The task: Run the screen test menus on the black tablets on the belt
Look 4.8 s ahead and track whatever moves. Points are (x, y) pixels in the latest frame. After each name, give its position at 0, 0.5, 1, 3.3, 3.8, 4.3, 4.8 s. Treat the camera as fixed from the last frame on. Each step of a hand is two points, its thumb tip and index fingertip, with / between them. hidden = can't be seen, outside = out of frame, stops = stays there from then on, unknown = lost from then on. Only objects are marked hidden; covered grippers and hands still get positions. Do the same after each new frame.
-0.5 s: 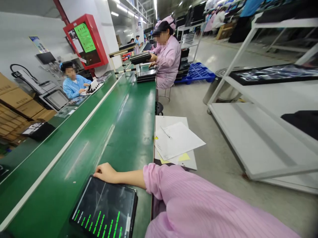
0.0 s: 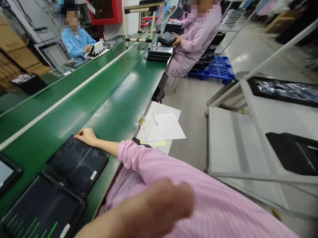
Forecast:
black tablet in plastic film: (42, 212) (42, 212) (42, 212) (42, 212) (53, 216) (55, 214) (54, 212)
yellow sticker backing sheet: (155, 143) (155, 143) (147, 142) (147, 153) (138, 154) hidden hidden
small white sticker: hidden hidden hidden (140, 136) (121, 127) (90, 130) (88, 129)
right hand: (72, 138)/(77, 138) (117, 145)/(112, 144) (149, 148)/(147, 137) (142, 136)/(143, 136) (122, 125)/(123, 125) (88, 129)/(90, 128) (89, 130)/(91, 128)

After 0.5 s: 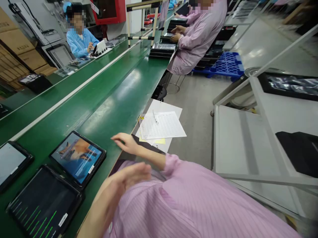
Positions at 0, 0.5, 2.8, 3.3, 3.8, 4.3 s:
black tablet in plastic film: (44, 205) (44, 205) (44, 205) (53, 203) (55, 201) (55, 200)
yellow sticker backing sheet: (154, 141) (146, 139) (144, 148) (135, 149) hidden hidden
small white sticker: hidden hidden (139, 133) (119, 122) (89, 125) (88, 125)
left hand: (124, 170)/(136, 163) (141, 137)/(141, 138) (141, 141)/(137, 142) (50, 165)/(47, 167) (50, 167)/(48, 164) (50, 168)/(48, 164)
right hand: (114, 140)/(110, 139) (148, 145)/(146, 134) (141, 132)/(142, 133) (119, 121)/(121, 121) (88, 125)/(90, 124) (89, 126)/(91, 124)

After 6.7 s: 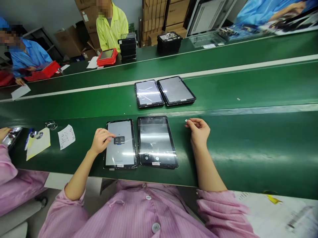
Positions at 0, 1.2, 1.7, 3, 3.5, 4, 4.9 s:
black tablet in plastic film: (121, 143) (120, 145) (120, 143) hidden hidden (157, 176) (157, 176)
black tablet in plastic film: (157, 141) (157, 141) (157, 141) (157, 141) (157, 141) (157, 141) (166, 97)
black tablet with white menu screen: (149, 93) (149, 93) (149, 93) (185, 88) (195, 93) (202, 124) (202, 124)
black tablet with white menu screen: (176, 91) (176, 91) (176, 91) (231, 76) (264, 96) (281, 138) (263, 136)
white pen: (300, 217) (300, 217) (300, 217) (300, 217) (300, 217) (300, 217) outside
small white sticker: (186, 121) (162, 131) hidden hidden hidden hidden hidden
left hand: (113, 137)/(117, 137) (105, 143)/(108, 139) (100, 140)/(102, 136) (178, 85)/(183, 84) (204, 91)/(199, 89) (200, 151)/(198, 137) (160, 108)/(162, 89)
right hand: (187, 120)/(190, 120) (167, 129)/(165, 128) (116, 146)/(115, 147) (241, 84)/(231, 84) (285, 114)/(265, 110) (290, 171)/(295, 167) outside

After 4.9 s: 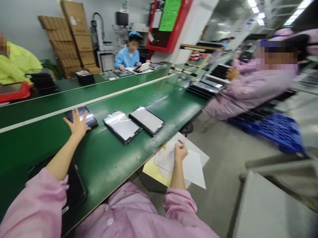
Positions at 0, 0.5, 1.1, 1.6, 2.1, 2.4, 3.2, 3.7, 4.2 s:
black tablet in plastic film: (62, 185) (28, 201) (35, 193) (39, 192) stops
black tablet in plastic film: (82, 118) (39, 131) stops
white pen: (181, 143) (105, 156) (72, 177) (68, 178) stops
left hand: (92, 126)/(86, 111) (41, 146)/(51, 150) (40, 150)/(43, 159) (34, 153)/(37, 160) stops
right hand: (176, 143)/(178, 141) (96, 150)/(88, 153) (49, 191)/(60, 189) (49, 191)/(58, 189) (50, 193)/(58, 189) (51, 192)/(58, 189) (52, 190)/(59, 188) stops

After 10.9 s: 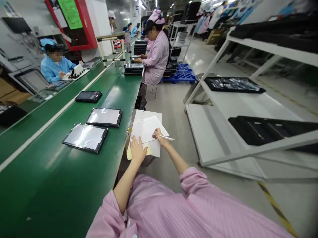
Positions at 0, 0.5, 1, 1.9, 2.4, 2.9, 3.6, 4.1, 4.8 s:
white pen: (165, 138) (146, 133) (148, 139) stops
left hand: (146, 148)/(141, 138) (148, 153)/(145, 146) (150, 155)/(143, 149) (154, 157)/(144, 150) (154, 156)/(144, 150) (154, 156)/(144, 149) (153, 156)/(144, 149) stops
right hand: (154, 130)/(155, 132) (137, 137)/(142, 139) (139, 142)/(144, 144) stops

